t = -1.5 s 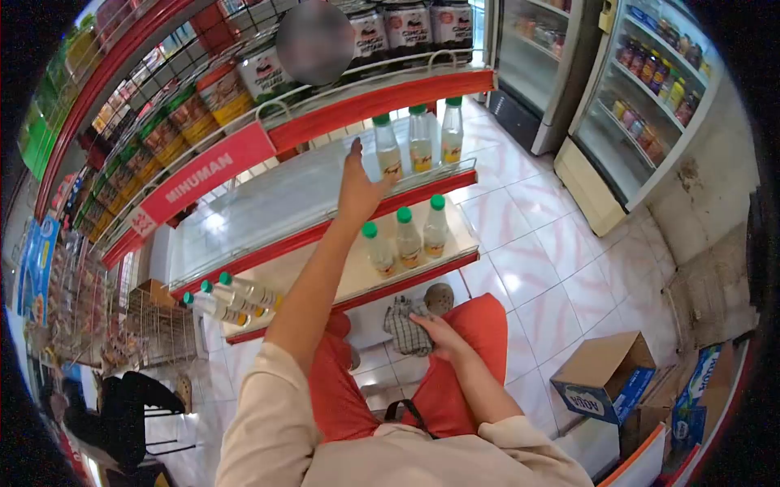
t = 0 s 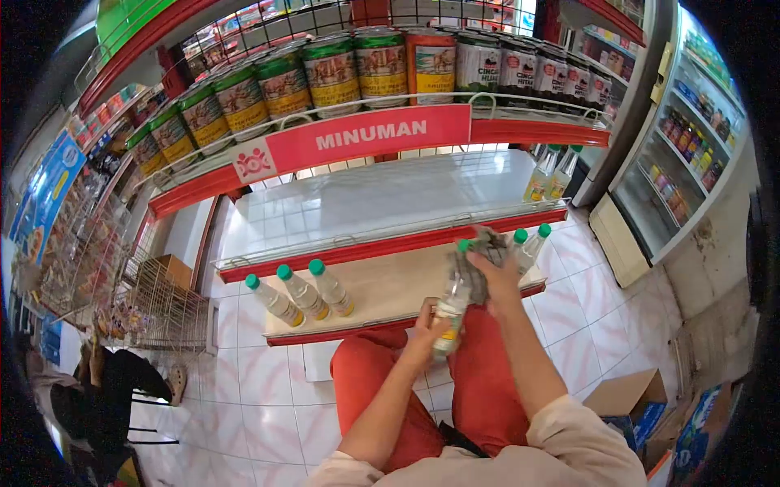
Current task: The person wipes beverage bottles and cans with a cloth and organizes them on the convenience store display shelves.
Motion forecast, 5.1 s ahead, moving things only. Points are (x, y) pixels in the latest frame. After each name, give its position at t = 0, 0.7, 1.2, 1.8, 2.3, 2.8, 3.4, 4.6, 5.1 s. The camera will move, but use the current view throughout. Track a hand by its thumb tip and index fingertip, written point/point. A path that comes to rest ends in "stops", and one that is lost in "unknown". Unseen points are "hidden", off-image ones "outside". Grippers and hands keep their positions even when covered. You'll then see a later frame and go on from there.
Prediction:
gray checkered cloth: (479, 262) (456, 255) (451, 274) (409, 307) (406, 316) (455, 266) (436, 264) (400, 291) (445, 267)
clear bottle with green cap: (453, 301) (436, 289) (437, 305) (401, 298) (391, 300) (445, 196) (374, 194) (380, 192) (380, 192)
clear bottle with green cap: (540, 175) (540, 175) (540, 175) (540, 175) (540, 175) (540, 175) (540, 175) (545, 208) (371, 276)
left hand: (444, 317)/(451, 313) (433, 311)/(422, 299) (423, 310)/(423, 306) (368, 310)/(389, 307) (395, 304)/(383, 288) (438, 219)/(445, 198) (382, 190)/(351, 172) (528, 213)/(536, 186) (387, 303)/(356, 289)
right hand: (469, 253)/(476, 232) (455, 262)/(454, 250) (448, 268)/(440, 265) (392, 324)/(400, 303) (405, 335)/(408, 300) (443, 280)/(454, 258) (423, 275)/(431, 258) (408, 313)/(399, 295) (471, 263)/(440, 267)

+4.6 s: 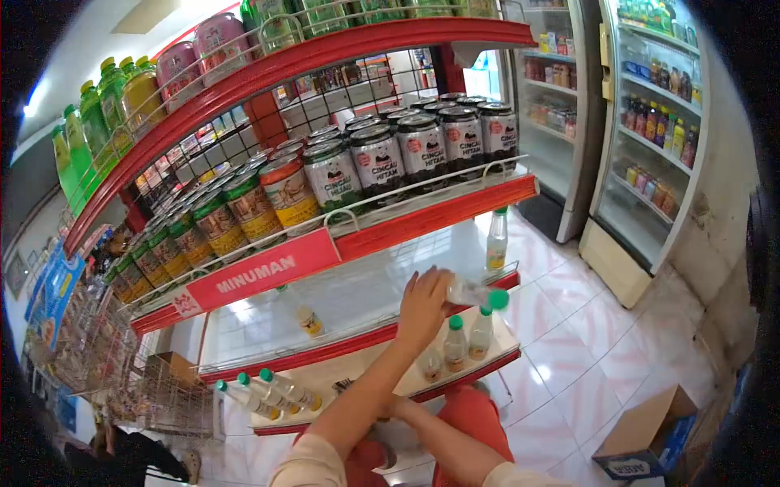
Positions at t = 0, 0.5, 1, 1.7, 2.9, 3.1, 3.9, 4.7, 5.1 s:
gray checkered cloth: (346, 390) (372, 369) (367, 373) (371, 366) (341, 418) (347, 415) (362, 409) (409, 366) (381, 414)
clear bottle with green cap: (467, 292) (306, 382) (363, 389) (362, 391) (316, 408) (317, 404) (327, 391) (358, 383) (354, 364)
left hand: (448, 302)/(448, 274) (321, 404)/(297, 392) (365, 415)/(350, 387) (335, 399)/(355, 413) (292, 395)/(301, 384) (304, 394)/(299, 387) (296, 389)/(313, 371) (341, 383)/(333, 362) (363, 375)/(353, 352)
right hand: (353, 410)/(348, 392) (389, 366)/(374, 366) (363, 376)/(360, 362) (370, 367)/(370, 352) (336, 436)/(338, 411) (349, 438)/(351, 404) (353, 423)/(362, 390) (422, 361)/(414, 356) (390, 376)/(372, 395)

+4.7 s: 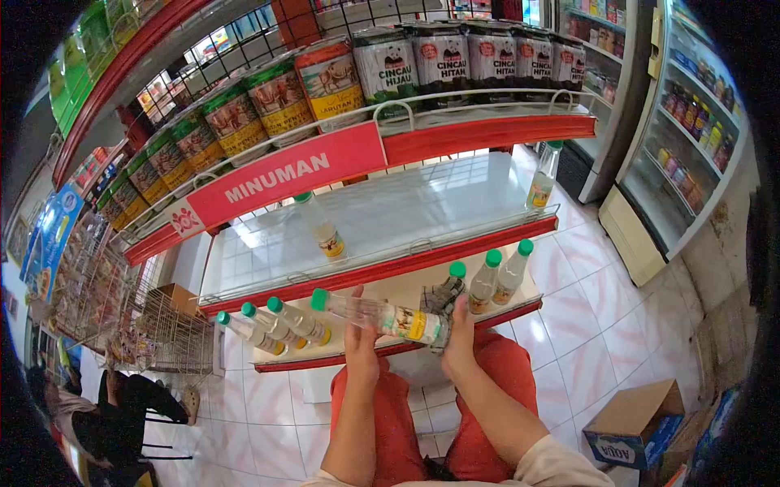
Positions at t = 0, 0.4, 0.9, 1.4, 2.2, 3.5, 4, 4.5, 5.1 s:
gray checkered cloth: (441, 302) (400, 355) (390, 340) (383, 344) (383, 343) (378, 349) (379, 344) (466, 340) (526, 195)
clear bottle with green cap: (384, 318) (386, 295) (378, 214) (381, 216) (363, 216) (356, 218) (347, 222) stops
left hand: (368, 318)/(358, 292) (394, 308)/(386, 279) (381, 221)/(359, 192) (394, 235)/(362, 212) (382, 236)/(349, 221) (374, 247)/(342, 231) (365, 241)/(338, 237) (359, 250)/(338, 252) (415, 339)/(413, 327)
right hand: (458, 298)/(446, 291) (416, 312)/(390, 333) (403, 307)/(391, 323) (387, 308)/(378, 322) (383, 310)/(377, 320) (379, 318)/(375, 328) (383, 316)/(374, 328) (468, 319)/(464, 304) (520, 194)/(524, 164)

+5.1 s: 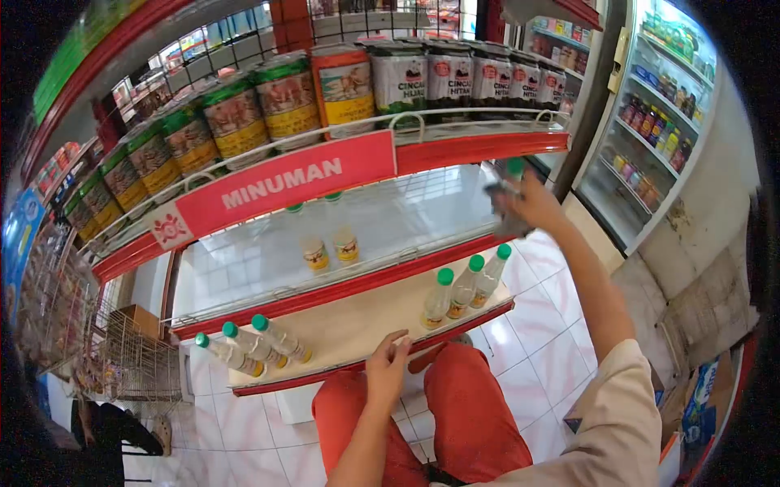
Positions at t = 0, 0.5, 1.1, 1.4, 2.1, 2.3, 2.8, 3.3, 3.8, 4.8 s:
gray checkered cloth: (506, 203) (425, 359) (372, 337) (420, 298) (369, 365) (421, 318) (379, 374) (406, 347) (392, 333) (381, 341)
clear bottle with green cap: (511, 191) (408, 328) (377, 315) (402, 343) (365, 328) (409, 343) (336, 335) (390, 315) (275, 295) (263, 255)
left hand: (414, 345)/(408, 334) (372, 342)/(396, 331) (355, 345)/(369, 332) (404, 359)/(401, 343) (360, 343)/(373, 329) (401, 352)/(403, 343) (322, 348)/(360, 327) (399, 335)/(374, 312) (280, 288)/(245, 274) (279, 261)/(246, 255)
right hand: (502, 202)/(503, 175) (406, 358)/(391, 279) (361, 346)/(388, 298) (402, 302)/(428, 272) (369, 385)/(355, 358) (413, 324)/(422, 288) (380, 376)/(371, 348) (404, 338)/(386, 334) (396, 319)/(386, 318) (383, 334)/(380, 329)

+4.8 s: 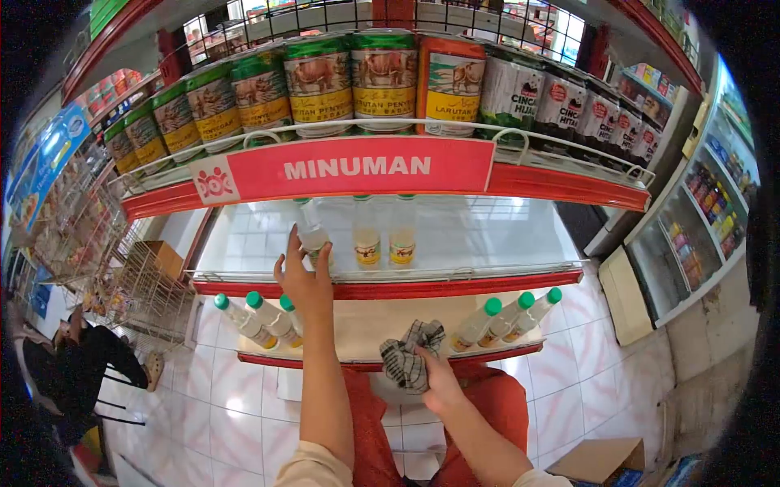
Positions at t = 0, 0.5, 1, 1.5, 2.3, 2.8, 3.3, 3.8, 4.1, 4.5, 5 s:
gray checkered cloth: (409, 354) (406, 356) (407, 358) (423, 357) (416, 357) (417, 358) (423, 356) (419, 359) (422, 358) (426, 357) (429, 346)
clear bottle with green cap: (312, 235) (322, 234) (330, 233) stops
left hand: (327, 246)/(293, 229) (339, 266)/(310, 243) (347, 261)/(318, 244) (348, 261)/(318, 244) (373, 262)/(298, 243) (380, 262)/(324, 247) (396, 261)/(339, 240) (403, 258)/(333, 235) (403, 259)/(335, 235) (398, 261)/(325, 243) (402, 272)/(331, 261)
right hand: (414, 349)/(411, 342) (413, 347)/(411, 341) (414, 348)/(411, 343) (429, 350)/(425, 343) (422, 351)/(416, 346) (423, 350)/(417, 347) (429, 350)/(422, 344) (426, 350)/(419, 346) (429, 350)/(422, 346) (443, 344)/(424, 340) (446, 332)/(425, 327)

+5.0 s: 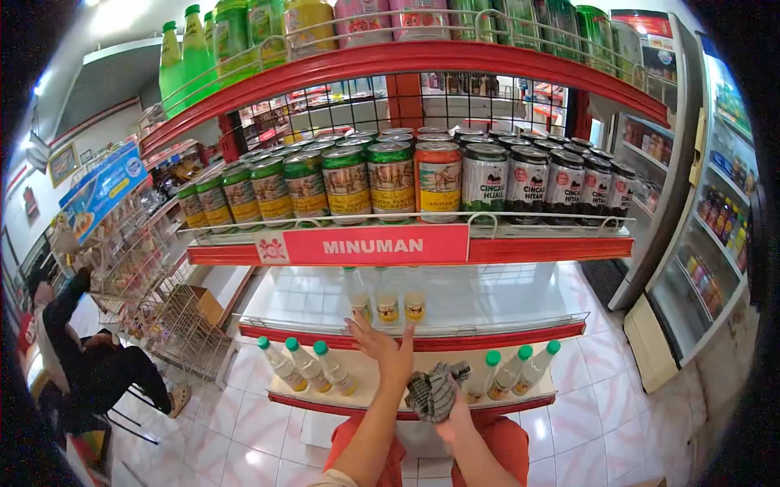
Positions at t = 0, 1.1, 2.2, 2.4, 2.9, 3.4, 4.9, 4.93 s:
gray checkered cloth: (435, 390) (435, 380) (427, 384) (422, 386) (420, 385) (419, 384) outside outside
left hand: (412, 327)/(356, 316) (424, 383)/(438, 373) (375, 358)/(387, 348) (375, 360)/(389, 351) (372, 358)/(388, 349) (375, 359)/(390, 351) (406, 448)/(424, 433) (415, 452)/(431, 437)
right hand: (450, 378)/(433, 374) (450, 372)/(434, 363) (443, 375)/(428, 370) (438, 377)/(426, 371) (436, 374)/(422, 372) (434, 376)/(419, 374) (530, 486)/(512, 478) outside/(518, 481)

